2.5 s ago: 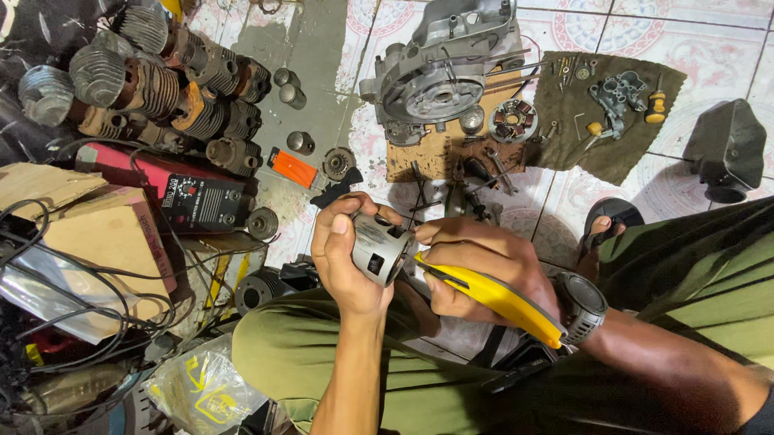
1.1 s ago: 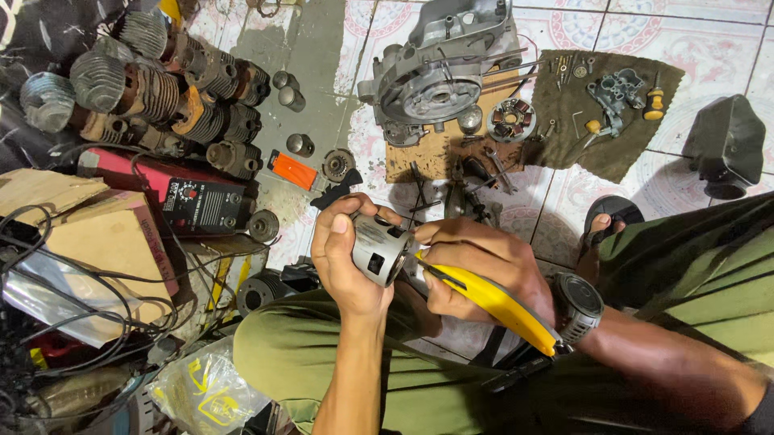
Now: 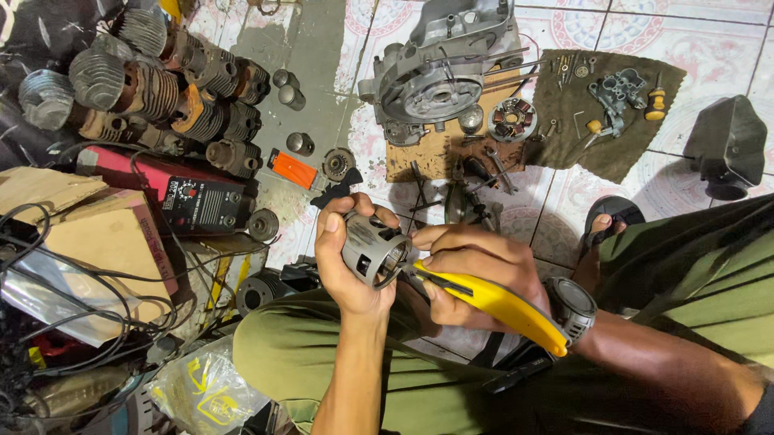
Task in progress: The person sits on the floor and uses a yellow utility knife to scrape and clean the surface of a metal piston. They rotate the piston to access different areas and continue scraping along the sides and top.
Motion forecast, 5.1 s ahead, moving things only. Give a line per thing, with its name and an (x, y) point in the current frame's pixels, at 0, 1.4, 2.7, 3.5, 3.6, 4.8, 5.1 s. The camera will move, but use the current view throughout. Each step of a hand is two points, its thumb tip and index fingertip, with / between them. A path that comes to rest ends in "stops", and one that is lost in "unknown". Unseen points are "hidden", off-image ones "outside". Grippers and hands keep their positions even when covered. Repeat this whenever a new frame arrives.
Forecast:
left hand: (334, 221)/(348, 206) (336, 231)/(350, 193) (340, 222)/(368, 215) (337, 222)/(366, 214) (337, 222)/(366, 215) (338, 225)/(363, 218) (336, 227)/(362, 220)

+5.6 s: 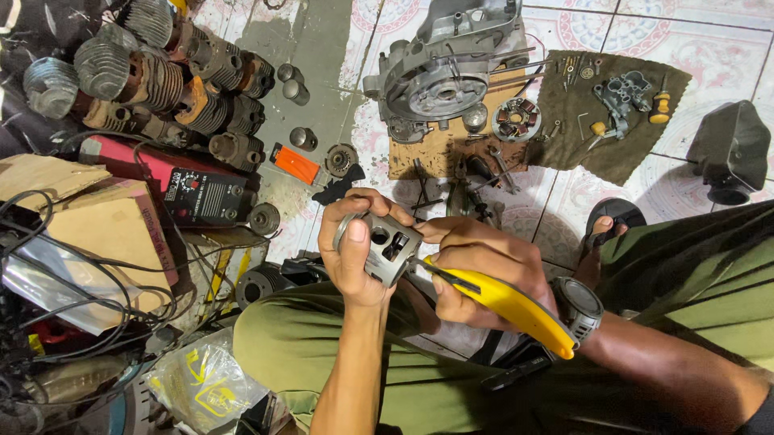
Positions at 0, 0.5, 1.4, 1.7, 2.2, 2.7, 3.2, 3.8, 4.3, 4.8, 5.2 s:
left hand: (356, 226)/(365, 208) (360, 227)/(369, 198) (362, 230)/(367, 188) (358, 222)/(369, 185) (355, 222)/(366, 203) (356, 223)/(366, 206) (353, 227)/(364, 210) (353, 229)/(361, 213) (352, 228)/(361, 214) (353, 225)/(363, 215) (358, 216)/(382, 188)
right hand: (434, 278)/(434, 270) (433, 279)/(434, 271) (438, 274)/(435, 265) (438, 261)/(435, 249) (433, 268)/(429, 263) (433, 278)/(431, 268) (435, 275)/(436, 267) (438, 277)/(441, 270) (438, 275)/(439, 268) (430, 283)/(430, 272) (442, 262)/(442, 253)

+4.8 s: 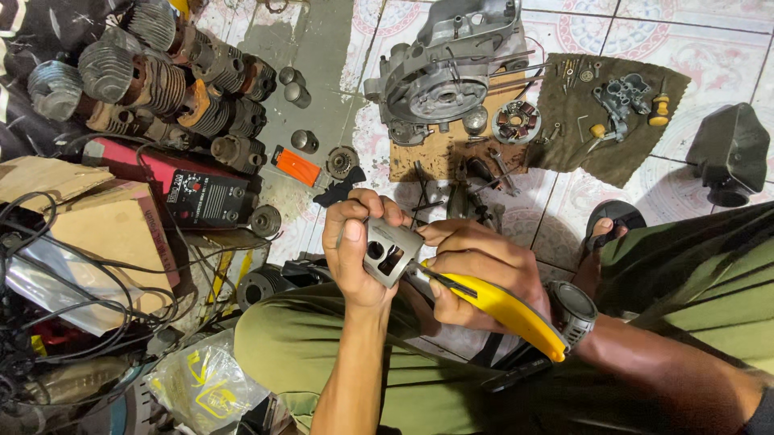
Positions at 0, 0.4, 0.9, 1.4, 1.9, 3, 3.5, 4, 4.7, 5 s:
yellow utility knife: (499, 306) (513, 293) (501, 302) (507, 300) (503, 304) (507, 302) (494, 307) (503, 299) (503, 299) (497, 304)
left hand: (354, 226)/(363, 217) (359, 217)/(383, 190) (356, 214)/(377, 207) (354, 218)/(374, 216) (352, 222)/(372, 218) (350, 225)/(373, 200) (354, 219)/(371, 203) (354, 212)/(386, 199) stops
right hand: (430, 283)/(430, 272) (442, 263)/(441, 254) (435, 267)/(437, 263) (443, 266)/(438, 260) (437, 273)/(436, 268) (438, 266)/(436, 262) (429, 280)/(430, 270) (438, 262)/(435, 259) (438, 264)/(438, 263) (434, 272)/(435, 265)

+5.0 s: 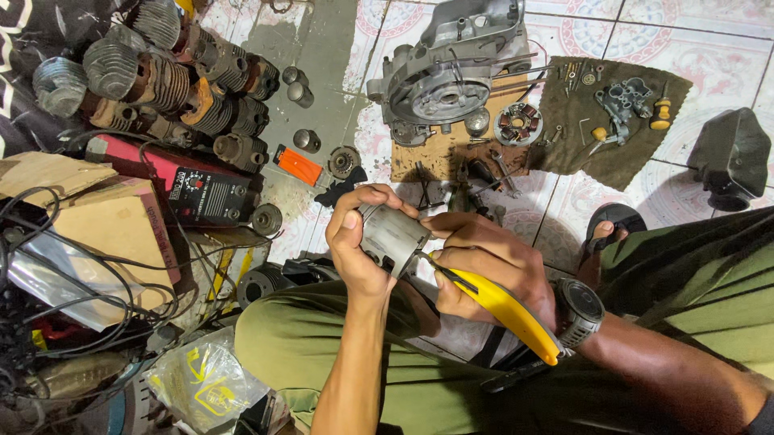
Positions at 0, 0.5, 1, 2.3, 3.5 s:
yellow utility knife: (496, 303) (500, 302) (512, 298) (501, 300) (500, 297)
left hand: (355, 214)/(383, 202) (350, 219)/(381, 206) (349, 218)/(378, 206) (360, 215)/(377, 204) (353, 211)/(367, 217)

